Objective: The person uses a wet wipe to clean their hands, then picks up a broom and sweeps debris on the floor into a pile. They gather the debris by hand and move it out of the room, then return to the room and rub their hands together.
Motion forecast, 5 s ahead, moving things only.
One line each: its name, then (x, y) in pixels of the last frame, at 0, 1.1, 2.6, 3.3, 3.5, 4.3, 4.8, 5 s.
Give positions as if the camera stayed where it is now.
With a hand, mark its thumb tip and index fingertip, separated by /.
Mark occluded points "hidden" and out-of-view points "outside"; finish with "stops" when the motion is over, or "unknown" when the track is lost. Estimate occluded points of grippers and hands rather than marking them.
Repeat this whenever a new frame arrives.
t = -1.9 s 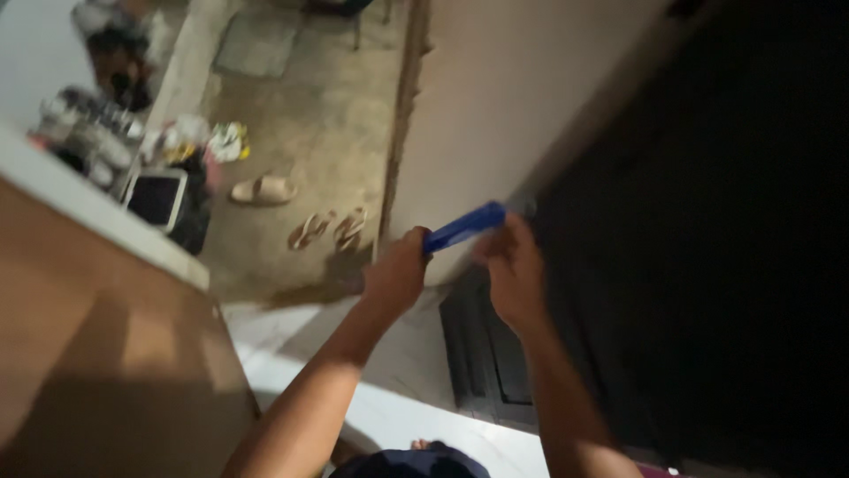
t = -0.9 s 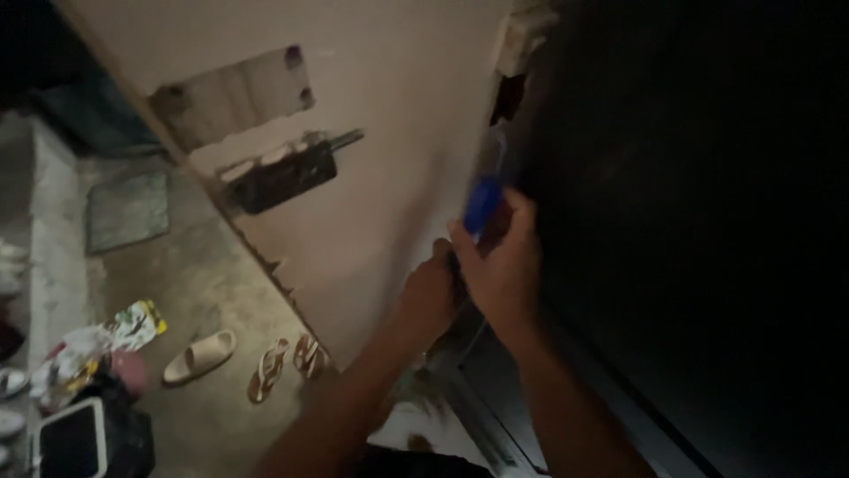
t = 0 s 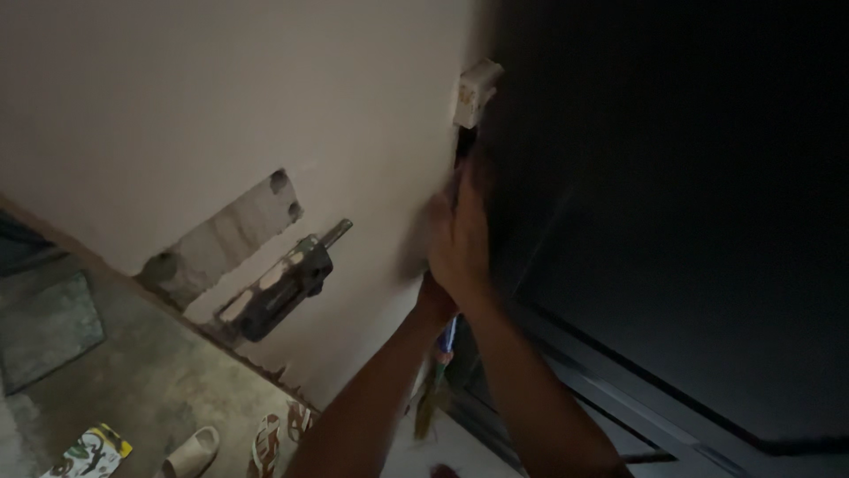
blue-handled straw broom: (448, 319) (470, 370) stops
left hand: (485, 270)/(477, 243) (539, 455)/(551, 428) outside outside outside outside outside outside
right hand: (436, 192)/(470, 153) (556, 387)/(538, 364) outside outside outside outside outside outside

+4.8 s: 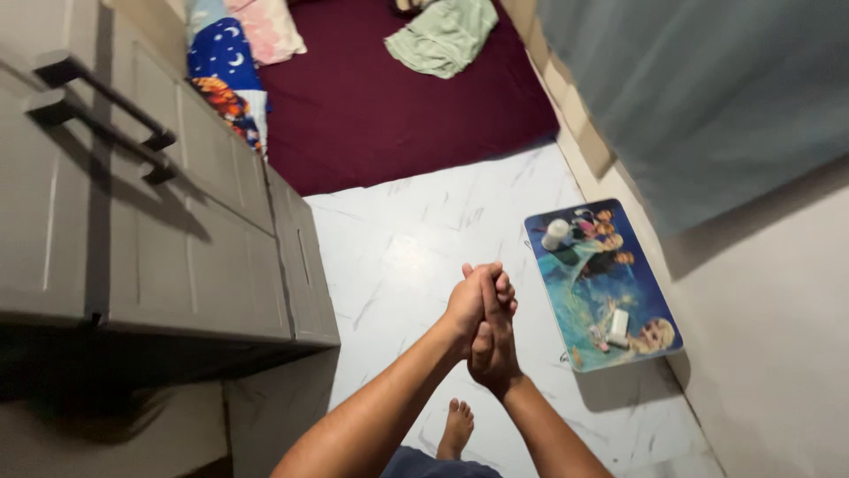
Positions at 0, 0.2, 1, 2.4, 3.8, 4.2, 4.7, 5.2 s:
left hand: (496, 264)/(497, 288) (461, 274)/(465, 296) (340, 284)/(376, 270) outside outside (42, 417)/(58, 332) (484, 347)/(479, 288) (247, 224)/(280, 193)
right hand: (479, 324)/(486, 270) (451, 334)/(449, 281) (360, 342)/(337, 296) outside outside outside/(65, 425) (562, 209)/(503, 178) (751, 183)/(672, 158)

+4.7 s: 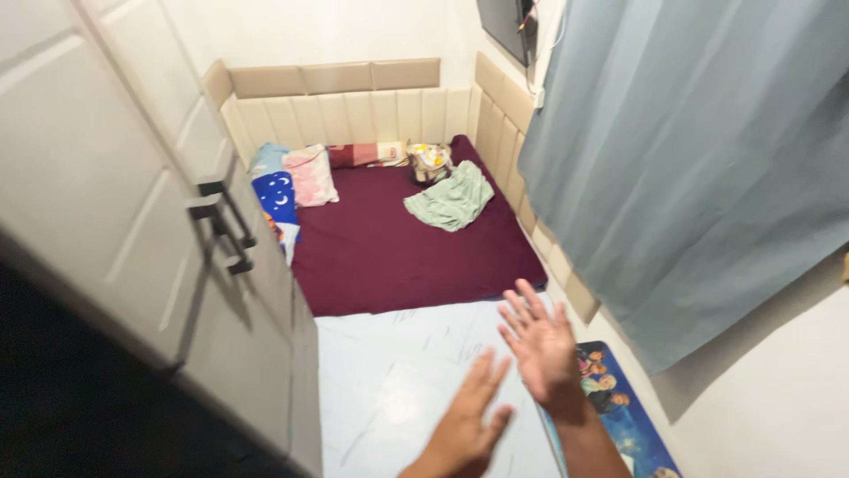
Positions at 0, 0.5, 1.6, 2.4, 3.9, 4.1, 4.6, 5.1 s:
left hand: (510, 409)/(504, 361) (331, 297)/(350, 283) (281, 273)/(318, 256) (304, 267)/(342, 253) (451, 245)/(489, 253) (472, 246)/(510, 255) (517, 256)/(557, 271) (535, 265)/(581, 286)
right hand: (562, 301)/(518, 283) (686, 296)/(633, 280) (593, 260)/(537, 251) (613, 274)/(554, 261) (813, 378)/(733, 331) outside/(763, 355) outside/(829, 424) outside

